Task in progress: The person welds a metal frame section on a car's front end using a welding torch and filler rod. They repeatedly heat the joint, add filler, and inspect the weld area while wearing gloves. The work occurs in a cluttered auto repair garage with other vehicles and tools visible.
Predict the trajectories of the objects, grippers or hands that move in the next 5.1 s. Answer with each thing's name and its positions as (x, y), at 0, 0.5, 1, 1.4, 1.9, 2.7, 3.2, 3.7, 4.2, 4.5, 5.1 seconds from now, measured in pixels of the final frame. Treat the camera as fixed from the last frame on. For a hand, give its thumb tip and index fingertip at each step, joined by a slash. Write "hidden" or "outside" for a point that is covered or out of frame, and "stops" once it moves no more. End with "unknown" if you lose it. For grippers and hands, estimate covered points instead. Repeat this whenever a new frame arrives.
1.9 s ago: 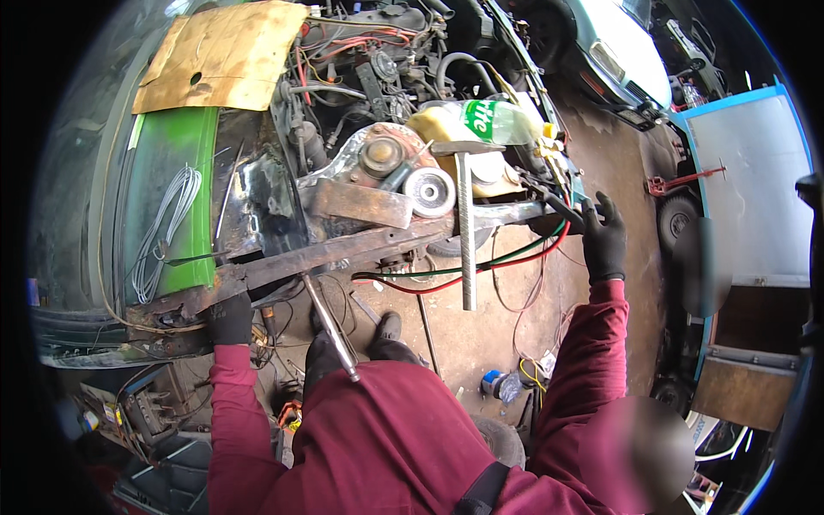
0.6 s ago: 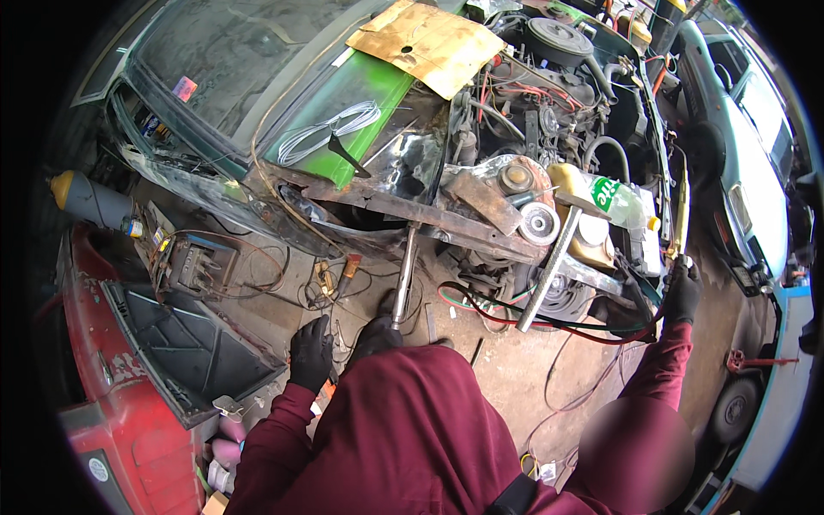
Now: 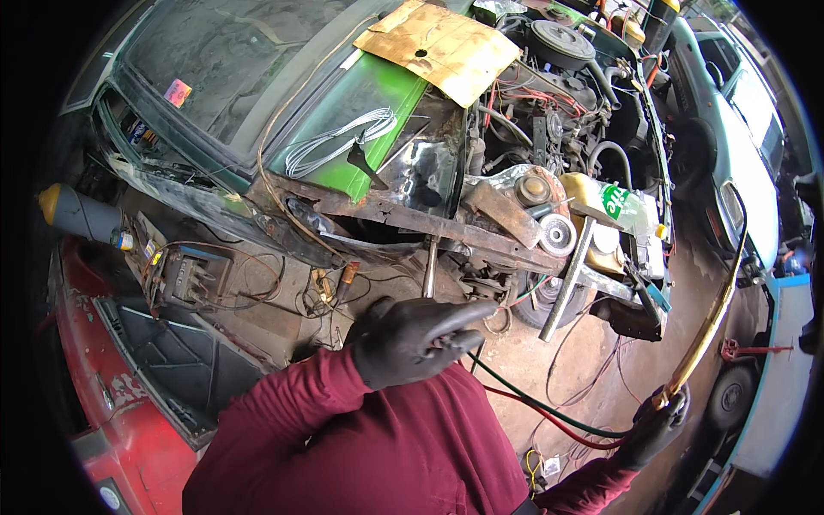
brass gas welding torch: (712, 322) (595, 295) (555, 288) (574, 366) (543, 417) (505, 417) (563, 439) (565, 456) (543, 438) (521, 431) (531, 443)
orange lighter: hidden (506, 360) (498, 348) (496, 359) (457, 328) (480, 314) (513, 451) (516, 462) (516, 351) (512, 341) (491, 403)
left hand: (471, 341)/(491, 302) (527, 380)/(566, 348) (525, 362)/(517, 373) (521, 373)/(521, 369) (470, 310)/(479, 310) (512, 283)/(498, 313) (525, 479)/(511, 469) (526, 489)/(510, 475) (551, 324)/(548, 349) (551, 321)/(550, 344) (500, 430)/(494, 418)
right hand: (686, 392)/(676, 380) (545, 438)/(556, 426) (444, 429)/(477, 412) (448, 469)/(485, 457) (441, 492)/(467, 483) (421, 497)/(444, 479) (469, 502)/(507, 481) (486, 510)/(500, 490) (478, 514)/(484, 497) (467, 510)/(474, 496) outside/(470, 501)

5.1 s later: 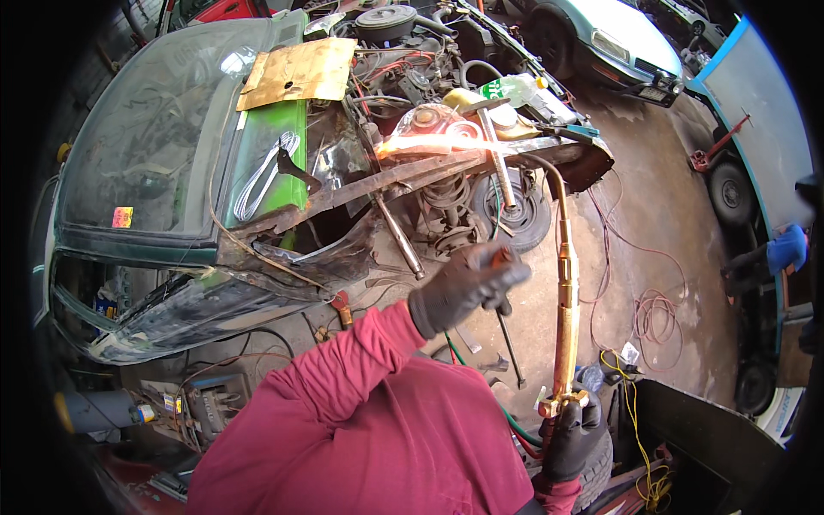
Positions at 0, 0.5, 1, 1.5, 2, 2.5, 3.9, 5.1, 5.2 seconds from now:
brass gas welding torch: (568, 283) (596, 278) (597, 271) (537, 229) (403, 176) (362, 143) (343, 132) stops
orange lighter: (500, 260) (535, 367) (524, 364) (462, 311) (375, 232) (351, 198) hidden hidden hidden
left hand: (523, 271)/(515, 275) (552, 396)/(544, 374) (538, 391)/(533, 370) (487, 313)/(494, 283) (395, 233)/(384, 169) (364, 195)/(365, 149) (351, 176)/(339, 171) (353, 183)/(350, 154) (354, 185)/(352, 154)
right hand: (577, 400)/(571, 390) (595, 399)/(582, 384) (596, 390)/(585, 379) (565, 362)/(571, 346) (482, 291)/(491, 250) (432, 221)/(419, 164) (343, 117)/(348, 108) (350, 111)/(357, 99) (349, 111)/(357, 97)

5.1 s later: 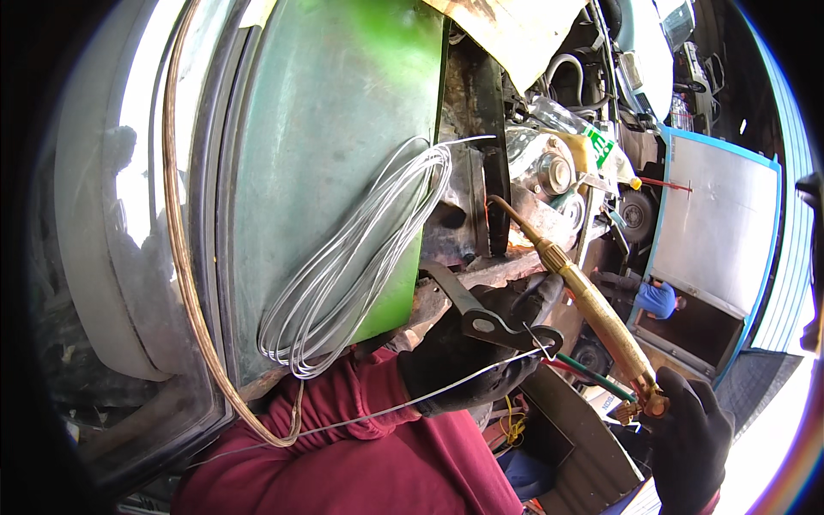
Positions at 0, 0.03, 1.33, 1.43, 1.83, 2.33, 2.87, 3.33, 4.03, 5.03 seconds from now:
brass gas welding torch: (570, 277) (572, 278) (639, 291) (647, 286) (624, 205) (598, 155) (607, 165) stops
orange lighter: hidden hidden (597, 361) (601, 357) (560, 371) (448, 377) (410, 397) (375, 413) (491, 360) (538, 256)
dark teal-handled screwdriver: hidden hidden (565, 196) (565, 196) (565, 196) (565, 196) hidden hidden hidden (553, 209)
rusty curved metal block: (541, 219) (541, 219) (541, 219) (541, 219) (541, 219) (541, 219) (541, 219) (541, 219) (524, 208) (596, 209)
left hand: (542, 342)/(554, 299) (541, 344)/(555, 299) (603, 365)/(601, 352) (608, 363)/(607, 344) (576, 365)/(573, 343) (466, 361)/(459, 336) (351, 433)/(313, 390) (380, 384)/(363, 357) (498, 340)/(492, 319) (549, 251)/(546, 233)
right hand: (655, 418)/(660, 383) (655, 420)/(662, 384) (613, 356)/(616, 333) (621, 349)/(622, 328) (615, 261)/(620, 247) (595, 208)/(609, 194) (557, 219)/(579, 186) (543, 183)/(546, 160) (508, 222)/(522, 181) (572, 217)/(582, 217)

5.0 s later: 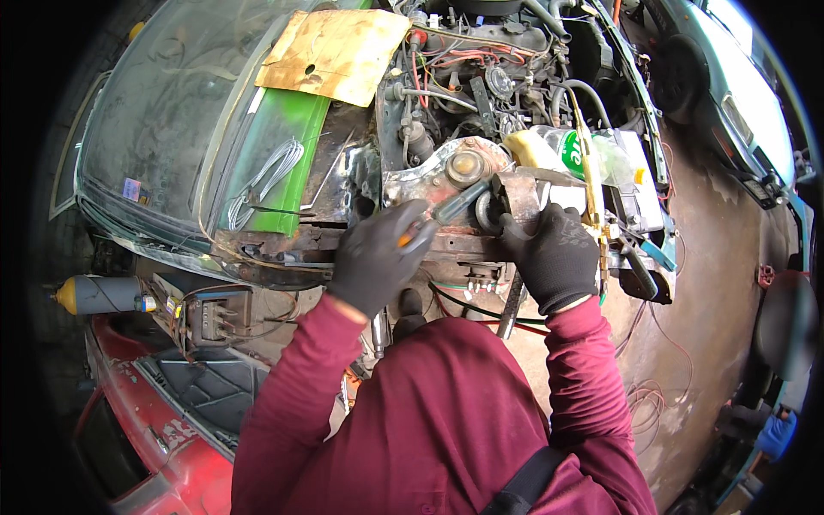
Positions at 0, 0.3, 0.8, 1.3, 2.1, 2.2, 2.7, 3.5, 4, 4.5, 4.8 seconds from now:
orange lighter: (408, 236) (374, 236) (308, 238) (391, 263) (312, 265) (313, 263) (309, 261) (308, 259) (323, 256) (330, 285) (315, 292)
dark teal-handled screwdriver: (457, 203) (471, 193) (336, 192) (408, 232) (414, 152) (412, 152) hidden hidden (425, 179) (444, 187) (467, 197)
rusty curved metal block: (520, 200) (519, 200) (500, 191) (504, 210) stops
left hand: (429, 236)/(422, 215) (465, 207)/(450, 197) (342, 220)/(346, 230) (410, 252)/(425, 268) (336, 255)/(327, 265) (337, 253)/(327, 265) (335, 254)/(325, 265) (333, 253)/(321, 266) (346, 247)/(331, 260) (342, 280)/(342, 272) (331, 285)/(331, 270)
right hand: (508, 222)/(544, 231) (506, 217)/(543, 232) (489, 220)/(523, 222) (422, 290)/(424, 222) (432, 168)/(425, 157) (437, 161)/(430, 150) (423, 152)/(422, 152) (417, 134)/(420, 129) (431, 191)/(436, 179) (419, 208)/(421, 183) (436, 232)/(438, 184)

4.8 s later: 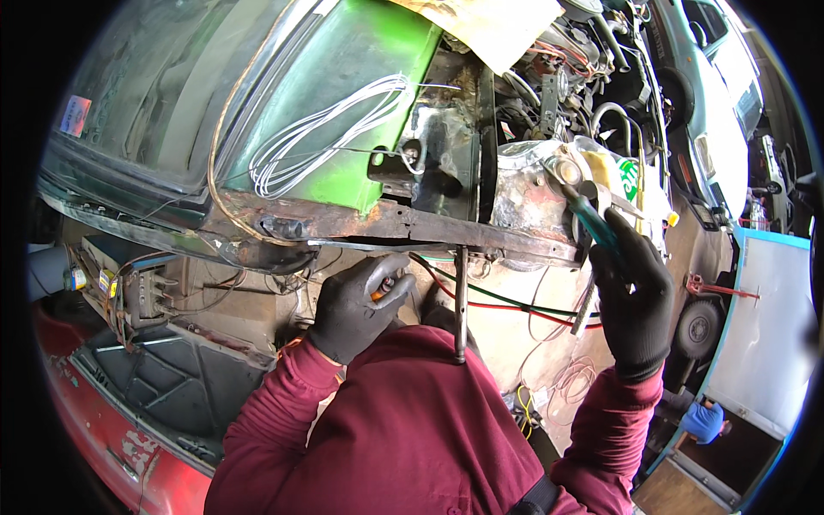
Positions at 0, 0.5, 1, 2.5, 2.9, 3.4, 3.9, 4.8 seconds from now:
orange lighter: (382, 290) (405, 224) hidden hidden hidden hidden outside hidden
dark teal-handled screwdriver: (586, 214) (591, 343) (587, 362) (559, 370) (508, 352) (378, 308) (252, 3) (309, 94)
left hand: (410, 282)/(407, 263) (425, 202)/(423, 182) (380, 167)/(369, 155) (404, 188)/(397, 168) (389, 268)/(397, 242) (384, 330)/(389, 319) (267, 20)/(240, 5) (325, 82)/(292, 55)
right hand: (596, 256)/(611, 215) (601, 363)/(610, 330) (605, 380)/(606, 348) (583, 395)/(582, 355) (533, 390)/(531, 341) (411, 364)/(402, 302) (452, 362)/(474, 298) (527, 347)/(555, 303)

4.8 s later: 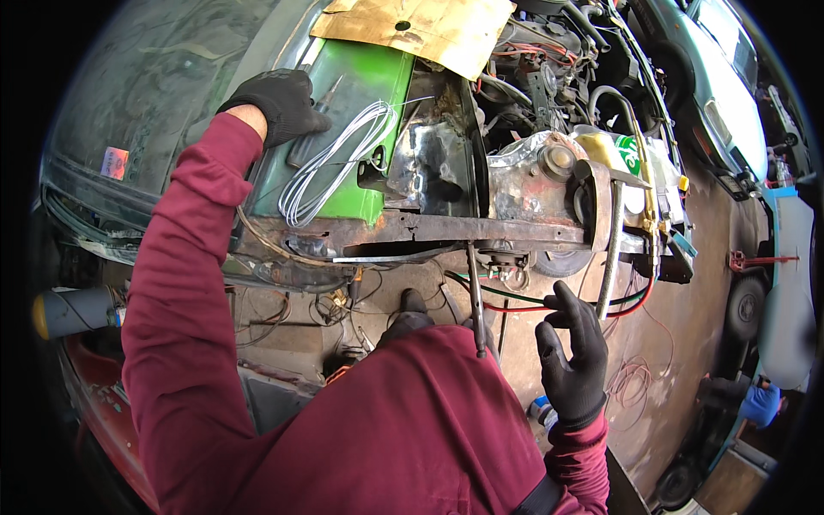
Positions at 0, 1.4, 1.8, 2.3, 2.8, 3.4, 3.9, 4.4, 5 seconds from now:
orange lighter: hidden hidden hidden hidden (363, 323) (399, 322) (416, 317) (393, 326) (418, 287)
left hand: (324, 120)/(294, 102) (426, 336)/(417, 348) (413, 356)/(403, 357) (402, 335)/(396, 333) (374, 322)/(372, 317) (406, 325)/(411, 308) (429, 319)/(437, 298) (410, 327)/(416, 310) (443, 284)/(451, 267)
right hand: (542, 332)/(561, 282) (582, 373)/(590, 339) (581, 379)/(577, 362) (552, 338)/(548, 322) (471, 249)/(467, 205) (514, 312)/(523, 264) (533, 241)/(540, 217) (507, 198)/(492, 187) (530, 284)/(536, 243)

